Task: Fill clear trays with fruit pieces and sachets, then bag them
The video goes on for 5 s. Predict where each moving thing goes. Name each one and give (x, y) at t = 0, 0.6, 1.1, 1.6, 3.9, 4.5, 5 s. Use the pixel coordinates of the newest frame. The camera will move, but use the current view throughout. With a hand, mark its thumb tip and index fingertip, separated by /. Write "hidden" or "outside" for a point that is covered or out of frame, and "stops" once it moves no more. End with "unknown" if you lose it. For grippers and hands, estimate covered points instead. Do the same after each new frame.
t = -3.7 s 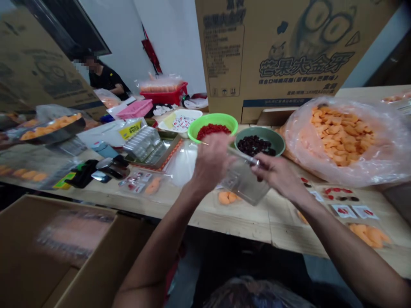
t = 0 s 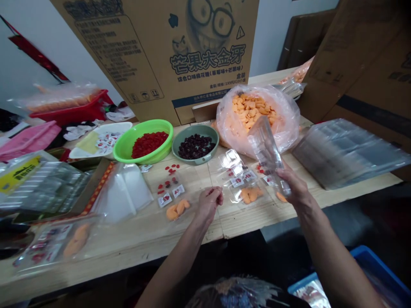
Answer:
stack of clear plastic lids: hidden (237, 175) (241, 173) (265, 161) (70, 196) hidden hidden
left hand: (224, 187)/(222, 193) (245, 178)/(240, 178) (250, 178)/(247, 176) (252, 179)/(251, 181) (85, 191)/(80, 192) (207, 231)/(201, 208) (175, 215)/(185, 200)

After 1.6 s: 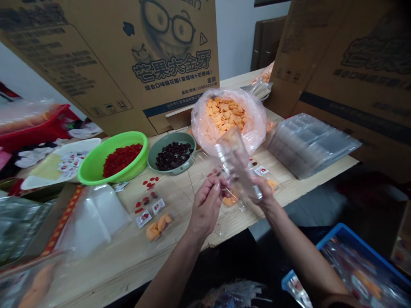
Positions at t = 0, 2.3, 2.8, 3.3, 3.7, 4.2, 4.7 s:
clear tray of fruit pieces and sachets: (228, 192) (228, 192) (228, 192) (228, 192) (228, 192) (222, 183) (222, 180)
stack of clear plastic lids: (238, 165) (23, 236) hidden hidden hidden hidden hidden
left hand: (224, 186)/(225, 188) (44, 227)/(38, 229) (191, 244)/(183, 222) (157, 234)/(166, 215) (146, 245)/(147, 227) (217, 199)/(209, 185) (227, 207)/(227, 191)
right hand: (258, 172)/(239, 157) (185, 198)/(178, 182) (217, 227)/(204, 211) (229, 218)/(207, 210) (240, 192)/(222, 183) (239, 195)/(229, 181) (234, 179)/(231, 167)

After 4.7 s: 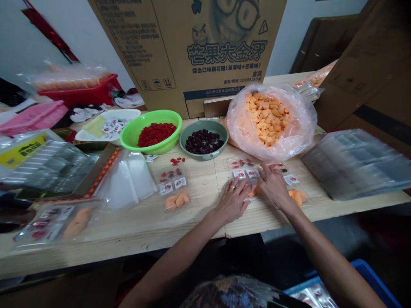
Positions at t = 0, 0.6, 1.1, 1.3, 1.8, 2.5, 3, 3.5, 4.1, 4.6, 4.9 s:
clear tray of fruit pieces and sachets: (173, 187) (173, 187) (178, 190) (182, 199) (176, 200) (186, 207) (187, 205) (187, 205) (187, 205) (184, 207) (181, 212)
clear tray of fruit pieces and sachets: (245, 175) (215, 180) (220, 180) (222, 185) stops
clear plastic bag: hidden hidden hidden hidden hidden (124, 191) (122, 191) (123, 190) (122, 193) (146, 193) (146, 191)
left hand: (248, 203)/(251, 188) (231, 213)/(234, 196) (177, 192)/(172, 182) (175, 203)/(172, 191) (191, 237)/(190, 216) (130, 210)/(138, 207) (142, 198)/(138, 202) (125, 205)/(132, 200) (116, 210)/(127, 192) (166, 216)/(171, 205) (159, 215)/(165, 203)
right hand: (261, 177)/(259, 165) (226, 179)/(223, 166) (206, 187)/(203, 175) (193, 192)/(188, 177) (188, 211)/(187, 193) (179, 206)/(176, 192) (146, 208)/(136, 206) (151, 202)/(145, 197) (151, 204)/(142, 196) (192, 193)/(193, 183) (185, 194)/(185, 189)

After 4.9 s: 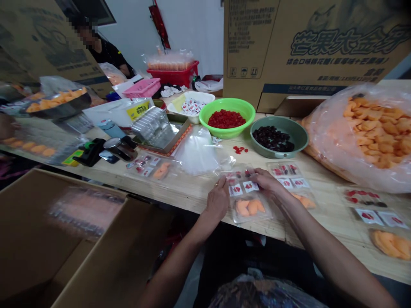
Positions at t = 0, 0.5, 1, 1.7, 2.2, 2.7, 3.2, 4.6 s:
clear tray of fruit pieces and sachets: (245, 192) (253, 215) (249, 200) (240, 197) (241, 202) (249, 214) (227, 183) hidden
clear plastic bag: (215, 163) (215, 168) (217, 169) (221, 173) (220, 172) (219, 179) (227, 176) hidden
left hand: (222, 187)/(227, 179) (214, 183)/(224, 168) (219, 187)/(229, 174) unknown
right hand: (249, 179)/(247, 174) (251, 193)/(236, 180) (250, 184)/(241, 170) (241, 181)/(239, 169) (242, 179)/(241, 175) (235, 192)/(233, 192) (246, 218)/(232, 213) (300, 186)/(297, 175)

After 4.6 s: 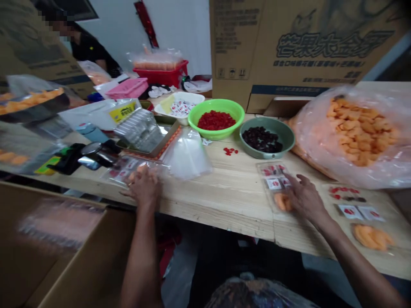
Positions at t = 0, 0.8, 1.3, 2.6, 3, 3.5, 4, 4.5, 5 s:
clear tray of fruit pieces and sachets: (276, 186) (243, 196) (240, 195) (241, 195) (253, 205) (244, 203) (236, 202) (232, 201) (221, 187)
clear plastic bag: hidden (189, 155) (188, 157) (213, 173) (203, 165) (206, 169) (211, 175) (225, 187) (220, 175)
right hand: (289, 187)/(286, 176) (253, 191)/(247, 179) (206, 188)/(191, 177) (250, 186)/(248, 180) (256, 190)/(250, 180) unknown

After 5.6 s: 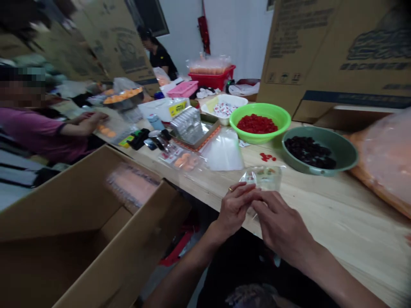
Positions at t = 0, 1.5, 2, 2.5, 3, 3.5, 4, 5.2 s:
clear tray of fruit pieces and sachets: (260, 188) (177, 153) stops
clear tray of fruit pieces and sachets: hidden outside outside (310, 205) (266, 188) (266, 200) stops
clear plastic bag: (262, 181) (184, 156) stops
left hand: (250, 200)/(261, 192) (228, 165)/(228, 162) outside/(388, 249) (298, 216)/(302, 200) (258, 189)/(259, 174) (260, 200)/(263, 183) (224, 166)/(227, 168) (218, 160)/(225, 161)
right hand: (263, 213)/(249, 212) outside outside (331, 224)/(324, 206) (276, 183)/(274, 172) (265, 192)/(265, 176) (266, 187)/(264, 175) (243, 160)/(242, 152)

